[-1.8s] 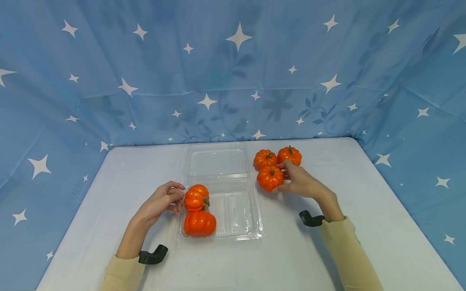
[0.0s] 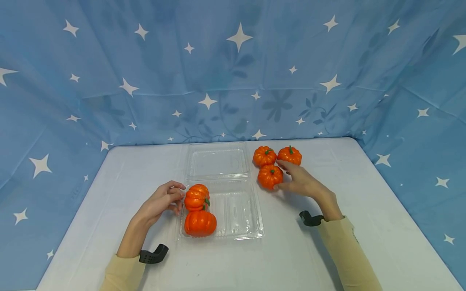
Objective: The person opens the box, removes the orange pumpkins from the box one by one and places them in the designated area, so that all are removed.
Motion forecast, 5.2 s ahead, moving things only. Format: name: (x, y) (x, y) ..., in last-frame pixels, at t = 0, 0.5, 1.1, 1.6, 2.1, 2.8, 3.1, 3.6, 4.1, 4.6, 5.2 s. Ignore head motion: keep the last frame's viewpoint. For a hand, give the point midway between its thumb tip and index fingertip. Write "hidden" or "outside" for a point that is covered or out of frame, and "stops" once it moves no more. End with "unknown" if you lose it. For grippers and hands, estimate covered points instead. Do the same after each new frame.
small orange pumpkin: (200, 223) (200, 223) (200, 223) (200, 223) (200, 223) (200, 223) (201, 223) (200, 224) (202, 224) (205, 225) (215, 214)
right hand: (280, 174) (278, 170) (264, 176) (248, 186) (230, 200) (210, 214) (207, 218) (205, 224) (209, 222) (211, 224) (222, 215)

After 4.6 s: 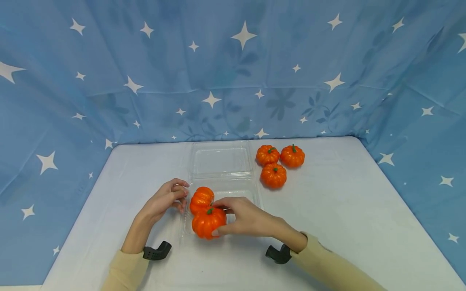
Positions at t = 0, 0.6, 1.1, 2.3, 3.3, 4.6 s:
small orange pumpkin: (209, 222) (219, 211) (230, 203) (276, 174) (301, 172) (298, 175)
right hand: (215, 221) (226, 212) (239, 205) (288, 178) (312, 175) (302, 173)

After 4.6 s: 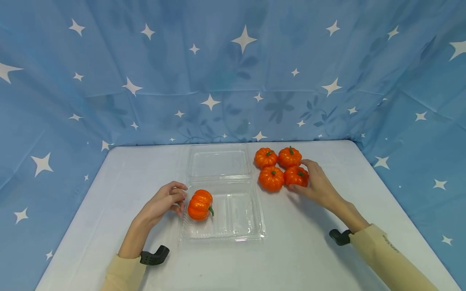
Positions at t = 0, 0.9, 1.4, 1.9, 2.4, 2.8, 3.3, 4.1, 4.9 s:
small orange pumpkin: (200, 205) (200, 205) (200, 205) (200, 205) (200, 205) (200, 205) (200, 204) (205, 204) (213, 204)
right hand: (300, 175) (276, 174) (255, 177) (234, 182) (216, 188) (208, 199) (204, 205) (204, 202) (213, 204)

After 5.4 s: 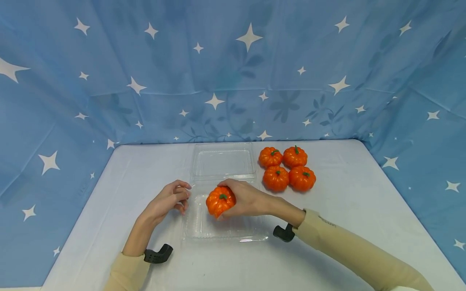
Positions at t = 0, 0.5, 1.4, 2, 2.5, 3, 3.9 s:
small orange pumpkin: (221, 202) (226, 203) (252, 198) (270, 195) (282, 197) (286, 199) (285, 200)
right hand: (221, 203) (228, 204) (253, 198) (271, 196) (284, 198) (288, 199) (287, 199)

